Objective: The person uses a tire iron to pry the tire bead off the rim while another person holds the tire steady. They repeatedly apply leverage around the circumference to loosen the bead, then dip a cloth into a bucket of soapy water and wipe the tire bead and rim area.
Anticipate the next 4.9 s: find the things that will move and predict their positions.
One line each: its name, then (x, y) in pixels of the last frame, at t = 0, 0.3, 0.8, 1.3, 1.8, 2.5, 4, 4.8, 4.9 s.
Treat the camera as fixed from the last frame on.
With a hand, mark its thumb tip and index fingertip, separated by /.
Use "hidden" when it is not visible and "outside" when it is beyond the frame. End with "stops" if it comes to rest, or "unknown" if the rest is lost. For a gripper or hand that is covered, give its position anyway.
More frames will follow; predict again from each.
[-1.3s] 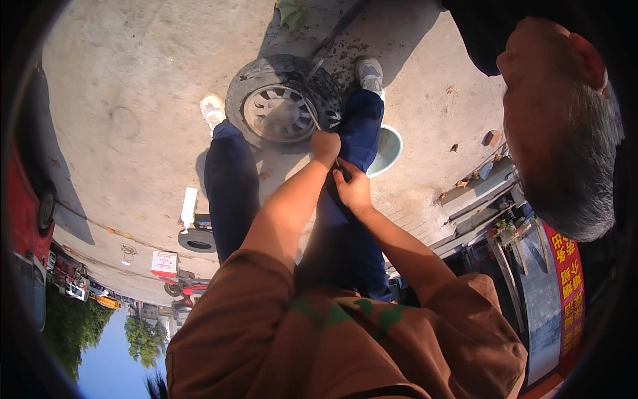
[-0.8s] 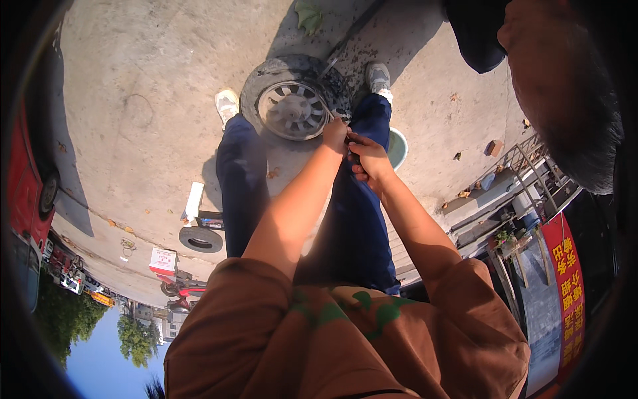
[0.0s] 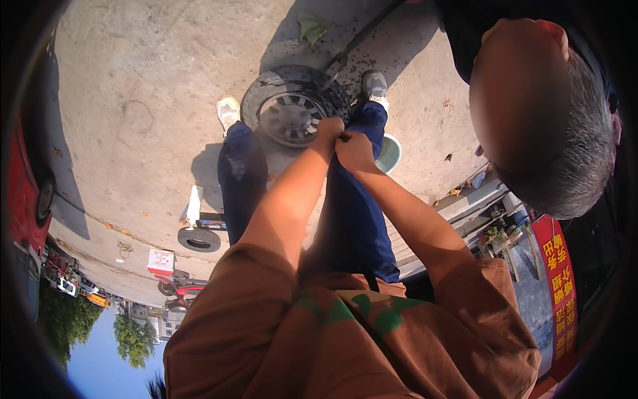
metal tire iron with dark handle: (327, 118) (326, 126) (328, 128) (344, 97) (329, 89) (329, 106) (318, 118) (313, 113) (311, 114)
left hand: (338, 126)/(336, 130) (339, 136)/(335, 140) (342, 130)/(343, 141) (357, 89)/(367, 100) (340, 76)/(345, 74) (349, 112)/(352, 115) (335, 128)/(333, 133) (299, 103)/(300, 112) (283, 101)/(285, 109)
right hand: (338, 137)/(339, 135) (339, 158)/(340, 152) (339, 170)/(343, 162) (382, 107)/(374, 101) (354, 73)/(348, 69) (362, 136)/(358, 125) (332, 153)/(336, 142) (328, 134)/(332, 136) (325, 131)/(329, 135)

